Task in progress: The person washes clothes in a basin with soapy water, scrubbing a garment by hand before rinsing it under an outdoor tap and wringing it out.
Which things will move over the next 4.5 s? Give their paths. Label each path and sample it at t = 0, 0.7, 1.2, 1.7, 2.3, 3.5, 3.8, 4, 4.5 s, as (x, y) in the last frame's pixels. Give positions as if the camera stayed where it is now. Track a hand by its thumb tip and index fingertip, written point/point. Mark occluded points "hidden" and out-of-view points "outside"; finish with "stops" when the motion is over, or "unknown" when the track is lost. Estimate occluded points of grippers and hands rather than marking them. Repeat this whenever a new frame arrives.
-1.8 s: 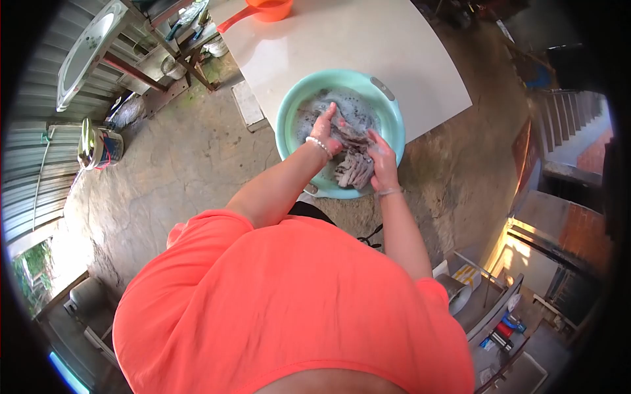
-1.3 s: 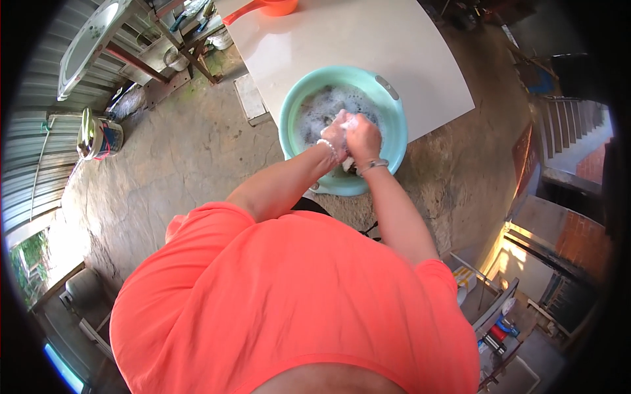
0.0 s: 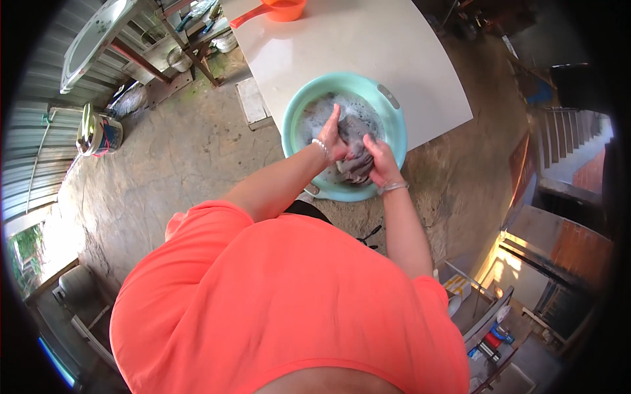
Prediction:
wet grey garment: (354, 148) (344, 161) (351, 156) (357, 144) (345, 161) (352, 148) (341, 170) (349, 160) (343, 171)
left hand: (338, 104)/(364, 117) (352, 128)/(359, 134) (351, 120)/(353, 136) (335, 112)/(344, 115) (343, 115)/(356, 125) (349, 111)/(356, 116) (352, 122)/(358, 132) (343, 116)/(354, 127) (346, 117)/(356, 132)
right hand: (367, 136)/(357, 136) (341, 131)/(347, 136) (357, 127)/(362, 136) (390, 128)/(381, 125) (353, 119)/(355, 130) (366, 124)/(363, 112) (338, 123)/(344, 134) (352, 118)/(356, 128) (344, 124)/(349, 133)

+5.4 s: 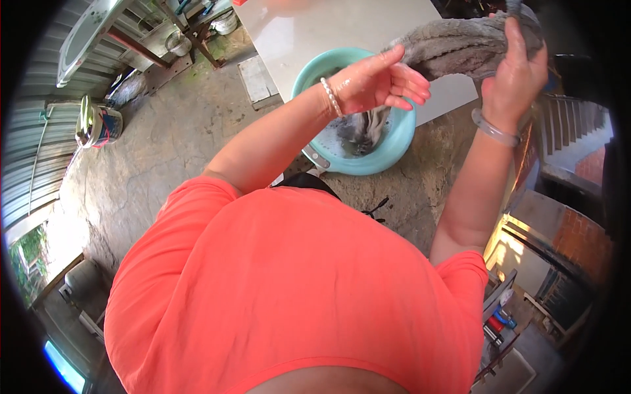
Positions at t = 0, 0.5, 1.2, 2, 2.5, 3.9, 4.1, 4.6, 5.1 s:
wet grey garment: (449, 51) (360, 102) (356, 93) (360, 99) (358, 99) (355, 100) (355, 101) (356, 103) (358, 109)
left hand: (397, 43)/(425, 86) (354, 92)/(381, 111) (361, 98)/(375, 110) (354, 98)/(370, 113) (352, 98)/(366, 110) (357, 102)/(369, 110) (357, 104)/(367, 109) (359, 103)/(369, 114) (366, 137)/(359, 127)
right hand: (513, 23)/(512, 13) (359, 116)/(362, 110) (366, 109)/(372, 117) (349, 119)/(356, 128) (355, 114)/(361, 124) (361, 117)/(367, 115) (364, 119)/(369, 115) (361, 117)/(366, 117) (366, 113)/(376, 106)

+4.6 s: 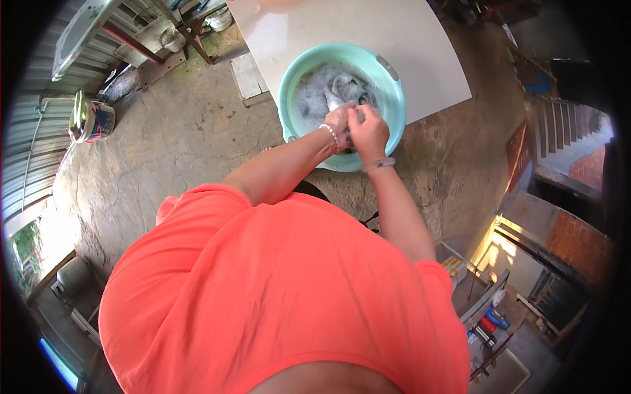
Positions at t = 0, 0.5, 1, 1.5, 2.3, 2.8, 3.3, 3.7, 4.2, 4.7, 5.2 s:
wet grey garment: (347, 98) (350, 105) (341, 117) (346, 125) (376, 110) (357, 129) (353, 128) (359, 127) (342, 121) (341, 126) (357, 114)
left hand: (350, 99)/(360, 110) (356, 134)/(350, 123) (336, 83)/(360, 102) (349, 94)/(356, 105) (351, 94)/(361, 103) (338, 85)/(354, 95) (352, 93)/(366, 99) (357, 98)/(362, 105) (354, 97)/(359, 101) (349, 92)/(356, 110) (348, 68)/(342, 68)
right hand: (351, 112)/(357, 114) (357, 110)/(368, 103) (336, 122)/(330, 112) (349, 109)/(354, 115) (395, 107)/(391, 93) (371, 120)/(366, 105) (352, 102)/(358, 103) (368, 107)/(370, 115) (329, 108)/(333, 107) (341, 108)/(347, 114) (383, 90)/(384, 92)

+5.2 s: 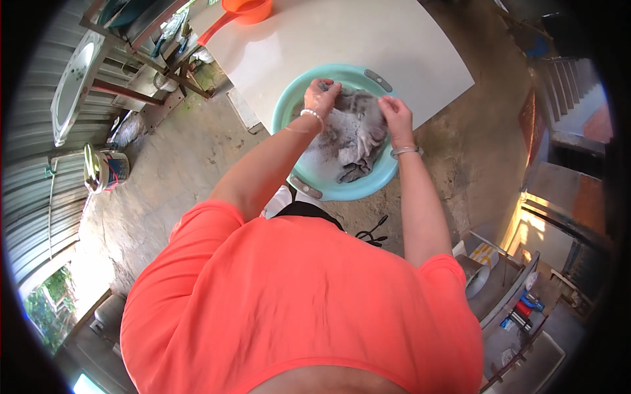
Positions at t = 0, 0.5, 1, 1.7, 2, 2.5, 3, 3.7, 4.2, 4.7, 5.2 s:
wet grey garment: (357, 133) (335, 125) (340, 152) (346, 122) (352, 126) (342, 148) (346, 141) (342, 154) (358, 153) (345, 142) (349, 146)
left hand: (337, 87)/(332, 87) (330, 123)/(343, 102) (327, 123)/(329, 117) (338, 96)/(357, 112) (341, 98)/(359, 109) (343, 108)/(351, 120) (346, 98)/(351, 104) (354, 106)/(363, 121) (359, 108)/(366, 123) (361, 115)/(363, 113) (347, 103)/(364, 120)
right hand: (378, 103)/(380, 103) (341, 141)/(347, 113) (345, 131)/(345, 126) (341, 140)/(328, 127) (313, 127)/(320, 125) (350, 129)/(352, 135) (345, 152)/(342, 146) (349, 118)/(356, 122) (371, 127)/(377, 123) (337, 128)/(343, 124) (346, 123)/(352, 125)

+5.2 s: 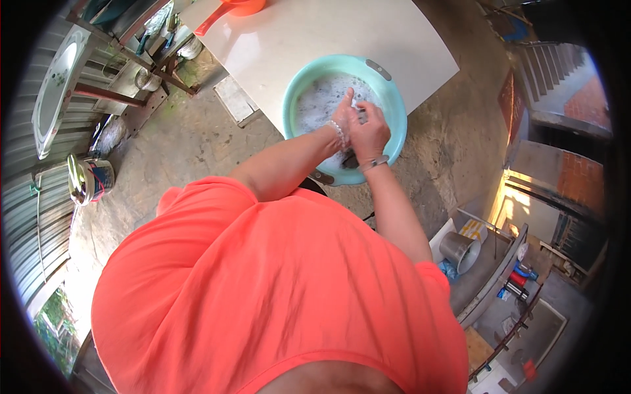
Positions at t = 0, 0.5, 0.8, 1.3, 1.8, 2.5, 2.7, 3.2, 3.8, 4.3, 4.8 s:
wet grey garment: (355, 133) (367, 128) (351, 127) (353, 128) (351, 128) (359, 121) (350, 125) (341, 141) (360, 138) (357, 138) (342, 146)
left hand: (350, 92)/(367, 108) (368, 108)/(375, 125) (349, 96)/(371, 113) (354, 97)/(362, 106) (354, 97)/(353, 104) (346, 96)/(363, 112) (336, 76)/(357, 85) (355, 103)/(365, 110) (363, 102)/(368, 113) (343, 83)/(359, 93) (363, 107)/(368, 117)
right hand: (354, 111)/(359, 113) (388, 95)/(387, 95) (343, 115)/(347, 111) (363, 106)/(367, 109) (365, 118)/(366, 120) (376, 119)/(377, 99) (368, 132)/(369, 109) (347, 109)/(352, 107) (375, 119)/(378, 119) (361, 151)/(357, 143) (343, 118)/(350, 122)

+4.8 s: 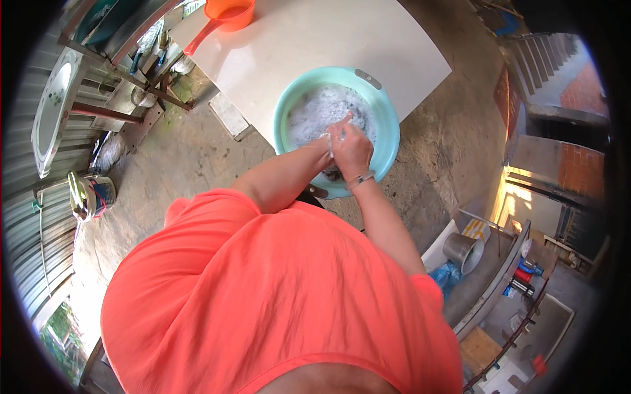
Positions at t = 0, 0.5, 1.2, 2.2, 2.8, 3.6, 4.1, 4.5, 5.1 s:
wet grey garment: (335, 158) (338, 160) (343, 126) (334, 126) (341, 130) (338, 132) (339, 142) (342, 138) (320, 125)
left hand: (354, 116)/(360, 126) (351, 117)/(351, 133) (359, 85)/(362, 90) (331, 111)/(335, 123) (310, 97)/(342, 111) (331, 116)/(340, 118) (345, 122)/(350, 128) (326, 109)/(320, 110) (320, 133)/(330, 118)
right hand: (333, 130)/(341, 133) (347, 130)/(351, 137) (322, 149)/(328, 140) (326, 126)/(331, 127) (370, 109)/(361, 112) (350, 141)/(354, 119) (351, 127)/(351, 130) (373, 130)/(377, 137) (336, 148)/(342, 135)

